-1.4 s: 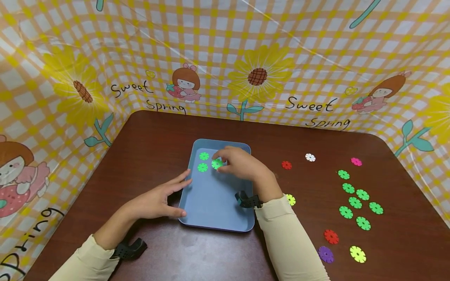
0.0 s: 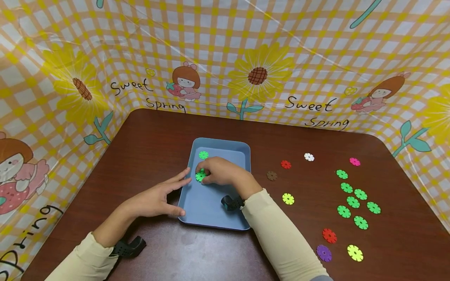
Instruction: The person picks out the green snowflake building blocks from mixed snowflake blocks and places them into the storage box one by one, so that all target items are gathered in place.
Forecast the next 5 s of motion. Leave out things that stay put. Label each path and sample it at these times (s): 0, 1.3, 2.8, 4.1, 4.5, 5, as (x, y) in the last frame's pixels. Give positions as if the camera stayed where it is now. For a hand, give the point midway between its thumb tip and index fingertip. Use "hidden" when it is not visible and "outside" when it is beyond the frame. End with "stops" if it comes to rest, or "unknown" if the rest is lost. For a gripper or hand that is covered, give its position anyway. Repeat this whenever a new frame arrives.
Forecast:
right hand: (211, 179) (212, 177) (291, 164) (348, 171) stops

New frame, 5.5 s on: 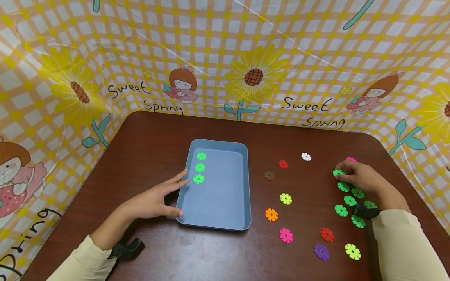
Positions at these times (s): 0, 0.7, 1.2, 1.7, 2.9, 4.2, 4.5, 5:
green snowflake block: (338, 173) (339, 174) (336, 170) (318, 158) (270, 147) (216, 162) (208, 168) (201, 179)
right hand: (343, 173) (343, 174) (340, 170) (323, 159) (278, 149) (225, 164) (218, 170) (211, 181)

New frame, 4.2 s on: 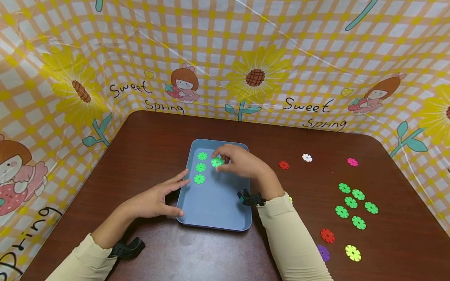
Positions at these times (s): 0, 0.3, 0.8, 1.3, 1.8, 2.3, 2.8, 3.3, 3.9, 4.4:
green snowflake block: (217, 162) (209, 168) (202, 178) (200, 187) (198, 190) stops
right hand: (226, 164) (219, 170) (212, 181) (210, 190) (208, 193) (208, 192) (209, 191) (215, 182) (251, 178) (291, 189)

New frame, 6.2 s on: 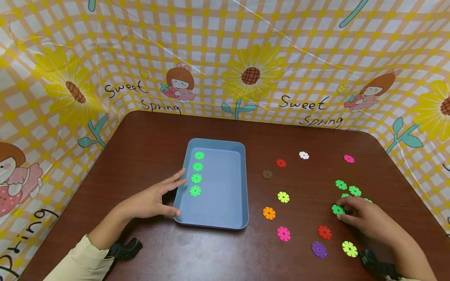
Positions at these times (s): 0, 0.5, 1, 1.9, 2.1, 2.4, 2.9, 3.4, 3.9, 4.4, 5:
green snowflake block: (338, 209) (339, 209) (338, 209) (341, 210) (340, 210) (340, 209) (334, 208) (328, 203) (305, 195) (286, 189) (255, 186)
right hand: (345, 211) (346, 211) (344, 210) (345, 211) (345, 210) (345, 210) (340, 209) (334, 204) (314, 198) (296, 192) (265, 190)

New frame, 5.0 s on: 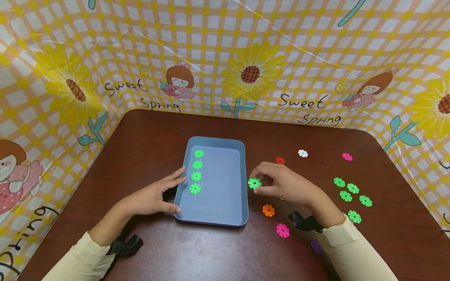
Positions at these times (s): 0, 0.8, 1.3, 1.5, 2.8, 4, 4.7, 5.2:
green snowflake block: (255, 183) (218, 191) (205, 201) (202, 202) (192, 205) stops
right hand: (265, 187) (229, 194) (216, 203) (212, 204) (203, 206) (224, 191) (288, 179) (332, 178)

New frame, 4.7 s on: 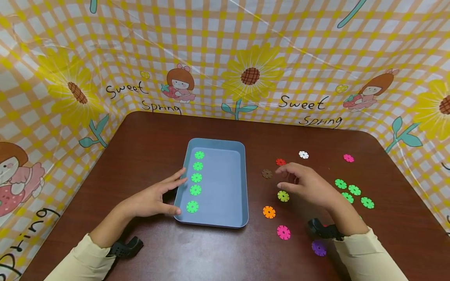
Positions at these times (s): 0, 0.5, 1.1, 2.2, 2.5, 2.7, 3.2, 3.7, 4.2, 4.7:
green snowflake block: (340, 184) (340, 184) (340, 184) (339, 182) (339, 182) (338, 182) (338, 182) (326, 171) (301, 159) (278, 151)
right hand: (288, 181) (333, 180) (351, 183) (347, 183) (346, 182) (345, 182) (344, 183) (334, 172) (310, 160) (288, 153)

